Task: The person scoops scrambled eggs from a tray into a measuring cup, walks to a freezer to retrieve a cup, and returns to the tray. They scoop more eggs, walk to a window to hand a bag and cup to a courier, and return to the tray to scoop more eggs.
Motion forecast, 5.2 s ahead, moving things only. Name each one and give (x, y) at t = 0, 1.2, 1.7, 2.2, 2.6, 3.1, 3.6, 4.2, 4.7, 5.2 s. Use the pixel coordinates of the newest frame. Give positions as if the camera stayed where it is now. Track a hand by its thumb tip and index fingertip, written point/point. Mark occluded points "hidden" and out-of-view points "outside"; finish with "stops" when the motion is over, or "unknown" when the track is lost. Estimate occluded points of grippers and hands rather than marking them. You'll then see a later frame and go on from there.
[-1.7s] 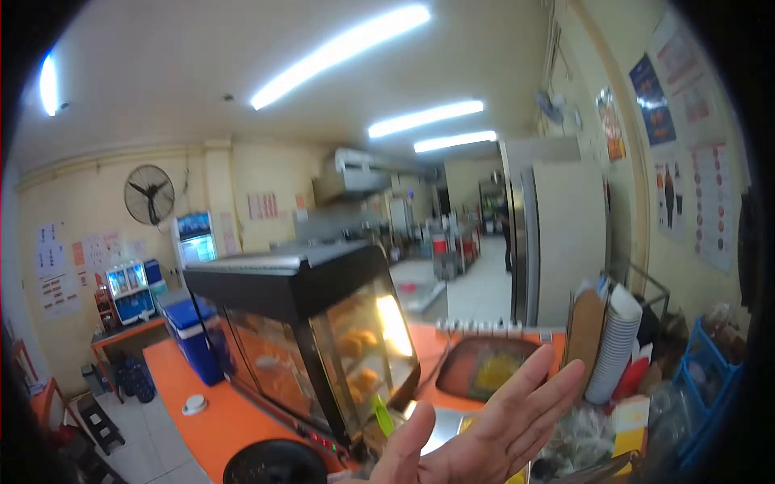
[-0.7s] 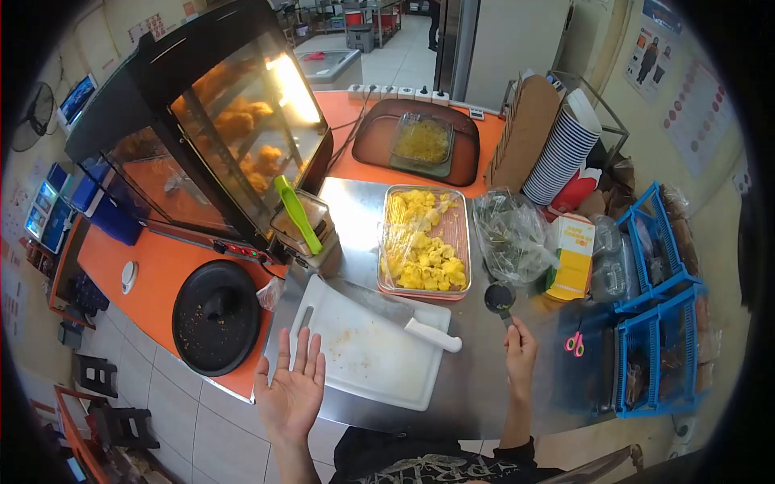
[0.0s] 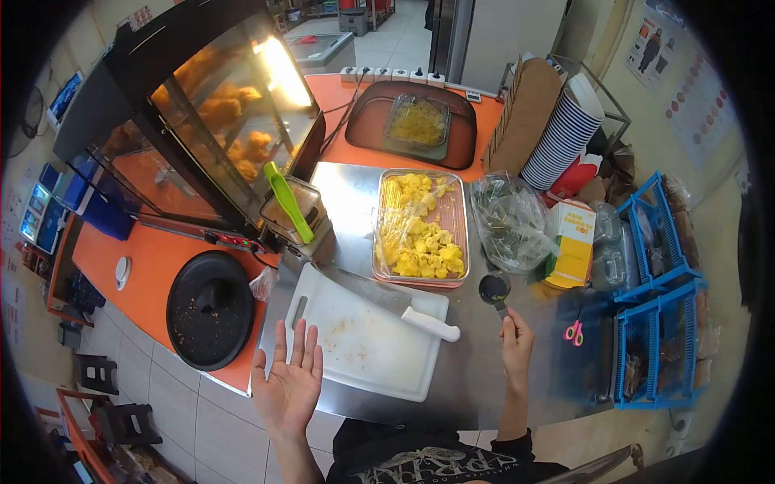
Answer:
dark gray measuring cup: (494, 290) (489, 291) (485, 290) (483, 291) (482, 291) (481, 292) (479, 292) (472, 288) (450, 223) (434, 238)

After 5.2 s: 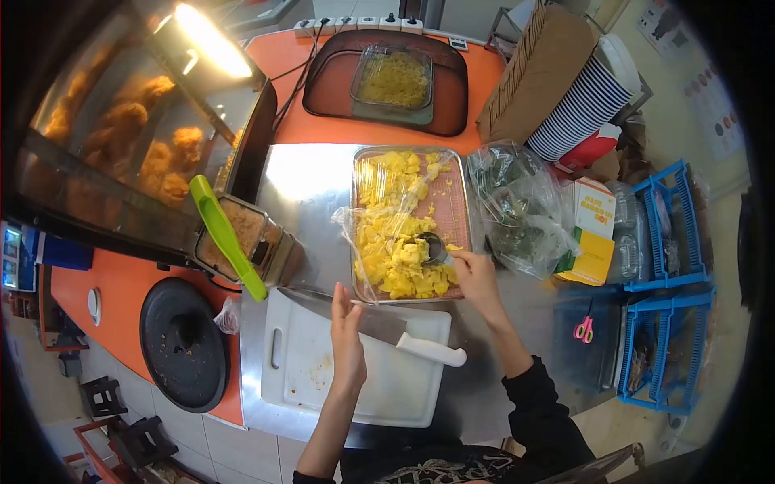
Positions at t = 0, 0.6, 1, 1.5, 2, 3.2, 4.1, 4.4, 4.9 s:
dark gray measuring cup: (432, 249) (452, 324) (452, 310) (451, 227) (416, 237) (424, 265) (487, 250) (503, 245) (463, 282)
left hand: (355, 305)/(339, 284) (313, 313)/(293, 294) (329, 304)/(310, 285) (334, 309)/(318, 290) (366, 297)/(351, 271) (354, 243)/(400, 216) unknown
right hand: (457, 256)/(451, 250) (519, 305)/(492, 292) (501, 300)/(490, 287) (479, 240)/(469, 223) (438, 261)/(431, 240) (467, 294)/(449, 273) (523, 308)/(515, 298) (529, 312)/(524, 292) (494, 324)/(488, 309)

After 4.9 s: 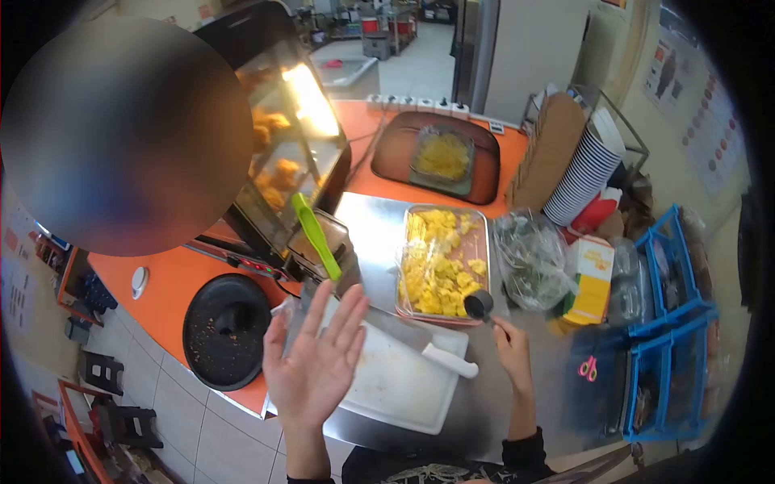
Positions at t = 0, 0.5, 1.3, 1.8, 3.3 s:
dark gray measuring cup: (480, 306) (464, 275) (464, 275) (464, 275) hidden
left hand: (277, 311)/(330, 279) (267, 350)/(307, 317) (259, 458)/(293, 422) (290, 479)/(306, 458) unknown
right hand: (499, 324)/(495, 316) (474, 337)/(474, 316) (487, 392)/(485, 372) (446, 417)/(434, 407) (95, 419)/(96, 419)

